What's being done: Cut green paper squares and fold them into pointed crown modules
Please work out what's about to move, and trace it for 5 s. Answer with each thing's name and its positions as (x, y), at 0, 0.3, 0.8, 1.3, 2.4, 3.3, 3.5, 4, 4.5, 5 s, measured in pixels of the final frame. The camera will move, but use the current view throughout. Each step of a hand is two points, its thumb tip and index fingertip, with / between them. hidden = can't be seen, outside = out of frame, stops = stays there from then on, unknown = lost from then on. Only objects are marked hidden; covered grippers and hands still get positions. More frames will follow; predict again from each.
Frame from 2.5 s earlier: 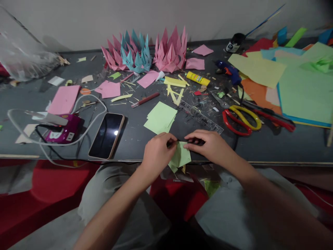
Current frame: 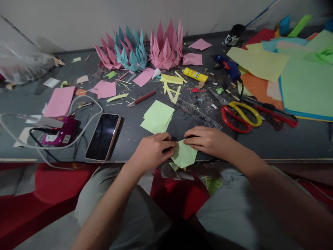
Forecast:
black smartphone: (103, 138) (103, 138) (103, 138) (103, 138) (104, 133) (113, 137) (115, 140) (114, 140) (113, 136) (113, 136)
left hand: (173, 147)/(176, 145) (174, 147)/(175, 145) (173, 146)/(172, 147) (176, 148)/(178, 145) (122, 129)/(94, 113) (124, 130)/(106, 121) (113, 141)/(104, 135) (125, 136)/(109, 129) (114, 138)/(105, 136) (114, 153)/(100, 157)
right hand: (189, 143)/(183, 143) (188, 142)/(183, 144) (189, 143)/(183, 142) (191, 142)/(181, 142) (189, 140)/(184, 145) (188, 140)/(184, 145) (186, 138)/(184, 145) stops

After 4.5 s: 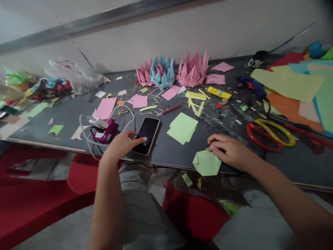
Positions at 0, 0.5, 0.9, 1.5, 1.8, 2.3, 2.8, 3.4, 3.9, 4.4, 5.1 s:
light green folded paper: (207, 163) (207, 163) (207, 163) (208, 163) (208, 163) (208, 163) (206, 164) (207, 159) (198, 151) (204, 148) (205, 156)
black smartphone: (146, 136) (146, 136) (146, 136) (146, 136) (146, 136) (148, 134) (143, 130) (143, 127) (142, 126) (143, 126) (144, 129)
left hand: (147, 138)/(138, 136) (145, 151)/(134, 153) (145, 150)/(135, 152) (141, 133)/(136, 145) (142, 130)/(139, 136) (157, 134)/(141, 127) (151, 128)/(137, 123) (149, 128)/(134, 119) (149, 127)/(134, 119) (149, 127)/(135, 119) (197, 140)/(198, 139)
right hand: (211, 146)/(209, 153) (209, 147)/(209, 150) (209, 147)/(209, 151) (209, 147)/(209, 151) (209, 147)/(208, 150) (208, 148)/(208, 151) (207, 151)/(208, 150) (207, 145)/(205, 148) (203, 145)/(203, 144) (209, 139)/(210, 141) (209, 146)/(207, 147)

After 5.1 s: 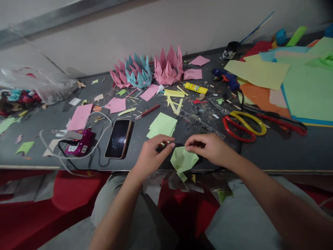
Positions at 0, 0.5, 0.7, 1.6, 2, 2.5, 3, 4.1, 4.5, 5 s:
light green folded paper: (184, 159) (183, 161) (184, 161) (182, 159) (179, 158) (182, 157) (180, 155) (177, 156) (176, 155) (177, 153)
left hand: (173, 144)/(175, 142) (176, 150)/(178, 151) (175, 154)/(176, 155) (171, 151)/(165, 148) (170, 151)/(169, 152) (174, 156)/(175, 153) (177, 164)/(177, 156) (169, 162)/(171, 163) (173, 165)/(173, 163) (176, 160)/(174, 156)
right hand: (186, 148)/(185, 149) (184, 149)/(183, 151) (185, 152)/(184, 153) (185, 148)/(191, 151) (183, 149)/(179, 149) (184, 150)/(178, 147) (184, 150)/(177, 143) (187, 162)/(185, 165) (182, 160)/(182, 160) (183, 161)/(181, 161)

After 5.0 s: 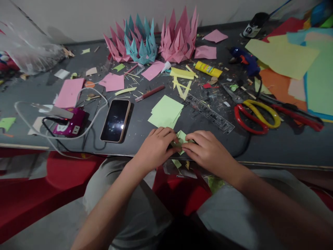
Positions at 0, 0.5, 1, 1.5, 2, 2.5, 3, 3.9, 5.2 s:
light green folded paper: (181, 140) (181, 141) (181, 141) (181, 144) (183, 143) (183, 146) (184, 148) stops
left hand: (178, 148)/(176, 143) (180, 165)/(181, 156) (178, 169)/(182, 156) (174, 141)/(172, 140) (176, 144)/(172, 142) (174, 143)/(178, 143) (177, 153)/(182, 148) (178, 153)/(183, 149) (178, 155)/(182, 152)
right hand: (186, 149)/(183, 149) (188, 161)/(182, 152) (187, 159)/(182, 154) (188, 148)/(182, 146) (187, 143)/(186, 133) (191, 140)/(189, 142) (199, 149)/(187, 146) (200, 150)/(189, 148) (199, 153)/(188, 151)

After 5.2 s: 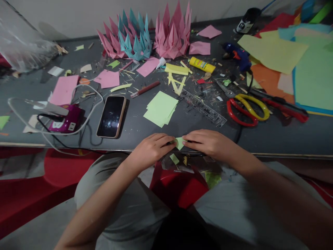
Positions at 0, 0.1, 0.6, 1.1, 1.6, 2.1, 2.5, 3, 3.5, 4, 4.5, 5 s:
light green folded paper: (180, 143) (179, 143) (180, 144) (178, 142) (180, 142) (180, 138) (177, 134) (177, 124) (177, 124) (177, 124) (179, 123) (181, 105)
light green paper square: (162, 107) (162, 107) (162, 107) (162, 107) (162, 107) (162, 107) (162, 107) (162, 107) (162, 107) (162, 107) (162, 107) (161, 99)
left hand: (172, 148)/(176, 145) (172, 149)/(176, 145) (172, 147)/(178, 143) (161, 147)/(169, 146) (170, 146)/(172, 140) (172, 137)/(175, 131) (175, 134)/(174, 135) (174, 123)/(176, 124) (172, 126)/(177, 126) (167, 127)/(177, 125) (169, 132)/(179, 126) (163, 113)/(159, 103)
right hand: (192, 146)/(182, 144) (192, 146)/(182, 145) (192, 144)/(181, 143) (198, 142)/(185, 142) (199, 140)/(189, 142) (186, 143)/(183, 138) (182, 134)/(182, 134) (181, 121)/(180, 123) (186, 123)/(178, 126) (188, 123)/(179, 125) (191, 126)/(185, 123) (190, 108)/(188, 110)

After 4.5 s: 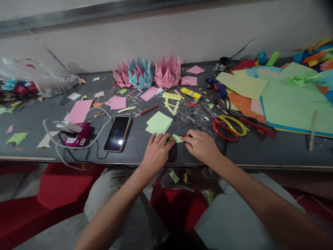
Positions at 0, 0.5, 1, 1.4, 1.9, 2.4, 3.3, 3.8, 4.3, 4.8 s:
light green folded paper: (176, 139) (177, 123) stops
light green paper square: (160, 122) (161, 120) (165, 123) (176, 137) (180, 141) (180, 142) (182, 143) (185, 142) (180, 144) (180, 142)
left hand: (167, 146)/(176, 141) (162, 130)/(159, 122) (160, 130)/(160, 124) (169, 138)/(168, 127) (167, 141)/(175, 141) (175, 149)/(176, 144) (175, 149)/(177, 148) (180, 148)/(180, 147) (175, 149)/(175, 140) (176, 149)/(174, 142)
right hand: (186, 141)/(181, 139) (184, 126)/(183, 128) (183, 123)/(180, 124) (179, 133)/(175, 132) (191, 138)/(182, 140) (194, 142)/(185, 144) (194, 142)/(186, 145) (191, 143)/(187, 145) (190, 142)/(183, 138) (186, 144)/(187, 136)

